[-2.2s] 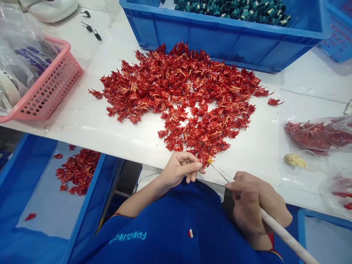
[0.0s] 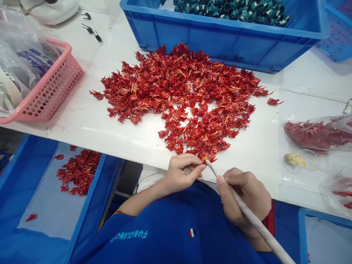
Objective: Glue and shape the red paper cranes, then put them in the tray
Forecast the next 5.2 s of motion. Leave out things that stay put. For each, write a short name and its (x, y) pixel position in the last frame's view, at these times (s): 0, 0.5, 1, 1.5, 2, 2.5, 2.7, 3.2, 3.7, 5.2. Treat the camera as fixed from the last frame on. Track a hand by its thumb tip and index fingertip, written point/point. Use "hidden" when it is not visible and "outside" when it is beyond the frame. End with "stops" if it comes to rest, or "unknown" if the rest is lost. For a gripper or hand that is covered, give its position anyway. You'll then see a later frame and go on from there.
white glue stick with yellow tip: (246, 210) (270, 177) (254, 160) stops
red paper crane: (203, 161) (95, 140) (66, 169) hidden hidden hidden hidden hidden hidden hidden
red paper crane: hidden hidden hidden (229, 151) (207, 161) (205, 164) (204, 162) (206, 162) (203, 170) (190, 166)
left hand: (208, 167)/(204, 171) (101, 140)/(96, 155) (79, 160)/(66, 165) (151, 145)/(150, 144) (208, 166)/(206, 156) (204, 165)/(207, 155) (201, 160)/(197, 167) (201, 162)/(199, 168) (193, 172)/(200, 177) (209, 167)/(202, 172)
right hand: (221, 181)/(225, 191) (256, 161)/(263, 156) (264, 160)/(259, 150) (225, 153)/(231, 145) (207, 162)/(204, 154) (207, 167)/(211, 165) (208, 167)/(214, 166) (205, 167)/(208, 166) (202, 173)/(218, 171) (220, 159)/(209, 153)

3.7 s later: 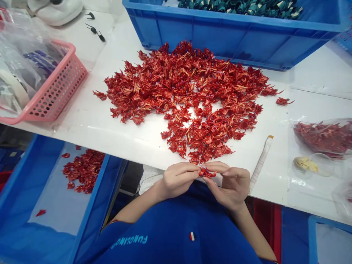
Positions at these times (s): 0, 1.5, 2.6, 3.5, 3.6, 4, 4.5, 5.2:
red paper crane: (207, 173) (194, 169) (178, 159) (180, 166) (180, 166) (188, 168) (189, 169) (185, 163)
red paper crane: hidden (215, 170) outside hidden hidden hidden hidden hidden
red paper crane: hidden hidden hidden (219, 155) (219, 156) (220, 161) (212, 166) (206, 162)
left hand: (196, 175)/(203, 181) (213, 171)/(205, 175) (190, 156)/(189, 157) (196, 162)/(195, 165) (197, 164)/(196, 165) (208, 169)/(208, 161) (209, 170)/(215, 158) (203, 157)/(198, 164)
right hand: (205, 177)/(222, 176) (225, 163)/(213, 156) outside (219, 157)/(217, 153) (222, 158)/(219, 156) (220, 165)/(225, 161) (222, 167)/(224, 161) (204, 169)/(213, 166)

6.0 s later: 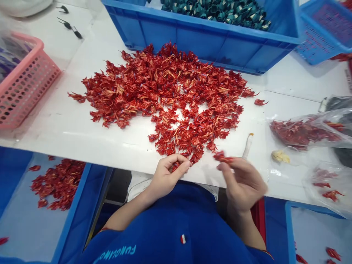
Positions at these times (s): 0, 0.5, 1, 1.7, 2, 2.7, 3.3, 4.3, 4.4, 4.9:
red paper crane: (174, 167) (168, 165) (165, 167) (175, 170) (173, 171) (172, 172) hidden (163, 168) (168, 171) (174, 171)
red paper crane: (222, 158) (331, 148) hidden hidden hidden hidden hidden hidden hidden hidden
red paper crane: hidden hidden (207, 146) (202, 163) (198, 166) (194, 162) (195, 167) (175, 173) (183, 175) (184, 179)
red paper crane: hidden hidden hidden hidden hidden hidden hidden (207, 161) (206, 162) (198, 168)
left hand: (193, 161)/(188, 169) (184, 159)/(185, 160) (180, 162)/(184, 160) (194, 168)/(196, 162) (195, 167)/(192, 173) (194, 167)/(187, 173) (189, 170)/(188, 176) (179, 166)/(177, 164) (188, 168)/(186, 170) (194, 168)/(194, 172)
right hand: (221, 161)/(224, 160) (336, 139)/(328, 137) (204, 147)/(205, 138) (208, 164)/(206, 163) (209, 160)/(200, 167) (193, 168)/(196, 166) (192, 175)/(206, 168) (203, 166)/(208, 154) (204, 169)/(209, 154) (189, 177)/(206, 167)

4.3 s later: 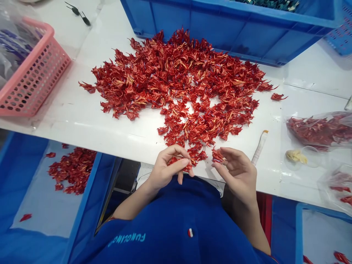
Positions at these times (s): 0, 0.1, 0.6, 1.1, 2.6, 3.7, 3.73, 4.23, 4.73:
red paper crane: (174, 161) (179, 164) (184, 165) (183, 165) (162, 163) (186, 167) (186, 167) (185, 165) (186, 171)
red paper crane: (186, 167) (193, 170) (195, 173) (190, 170) (169, 172) (193, 180) (193, 180) (190, 168) (189, 170)
red paper crane: (218, 156) (218, 157) (209, 163) (206, 163) (176, 158) (192, 166) (192, 166) (191, 163) (191, 168)
red paper crane: hidden hidden hidden hidden (196, 156) (211, 165) (211, 164) (206, 160) (208, 162)
left hand: (190, 160)/(187, 158) (200, 163)/(196, 164) (207, 163)/(204, 167) (205, 164)/(199, 172) (174, 158)/(167, 161) (209, 168)/(202, 171) (208, 168)/(201, 171) (204, 163)/(199, 166) (201, 165)/(200, 167)
right hand: (213, 162)/(219, 150) (215, 164)/(221, 150) (200, 172)/(218, 163) (202, 171)/(214, 165) (201, 162)/(203, 156) (218, 162)/(212, 162) (217, 162)/(212, 162) (206, 165)/(209, 163) (205, 168)/(214, 165)

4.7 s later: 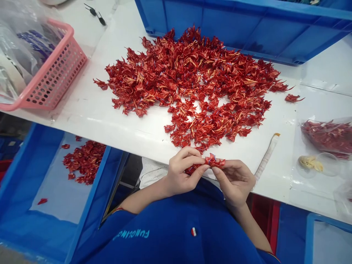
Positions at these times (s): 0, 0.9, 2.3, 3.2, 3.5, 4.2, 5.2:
white glue stick with yellow tip: (265, 161) (265, 161) (265, 161) (265, 161) (265, 161) (320, 200) (258, 209)
red paper crane: (191, 169) (66, 159) hidden hidden hidden hidden hidden
red paper crane: (194, 169) (71, 159) hidden hidden hidden hidden hidden
red paper crane: (196, 166) (57, 161) hidden hidden hidden hidden hidden
red paper crane: (214, 162) (72, 157) hidden hidden hidden hidden hidden
red paper crane: hidden (197, 157) (207, 158) (210, 164) (213, 165) (209, 159) (209, 159)
left hand: (206, 164)/(206, 166) (100, 145)/(109, 153) (206, 161)/(198, 161) (206, 166)/(205, 170) (211, 169)/(206, 173) (211, 161)/(205, 166) (211, 164)/(205, 168)
right hand: (211, 168)/(220, 165) (193, 163)/(196, 160) (207, 165)/(212, 161) (208, 169)/(220, 165) (216, 165)/(229, 159) (305, 174)/(295, 160) (217, 170)/(221, 182)

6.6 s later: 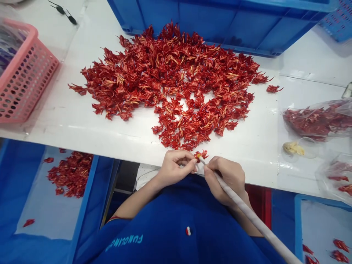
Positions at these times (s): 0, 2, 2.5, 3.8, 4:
white glue stick with yellow tip: (243, 208) (248, 171) (260, 158) (252, 160) (252, 160)
red paper crane: (201, 155) hidden hidden (192, 156) hidden
red paper crane: hidden hidden hidden (207, 152) (200, 156)
right hand: (207, 167)/(210, 179) (243, 156)/(241, 146) (252, 158)/(249, 144) (206, 158)/(212, 161) (206, 167)/(212, 161)

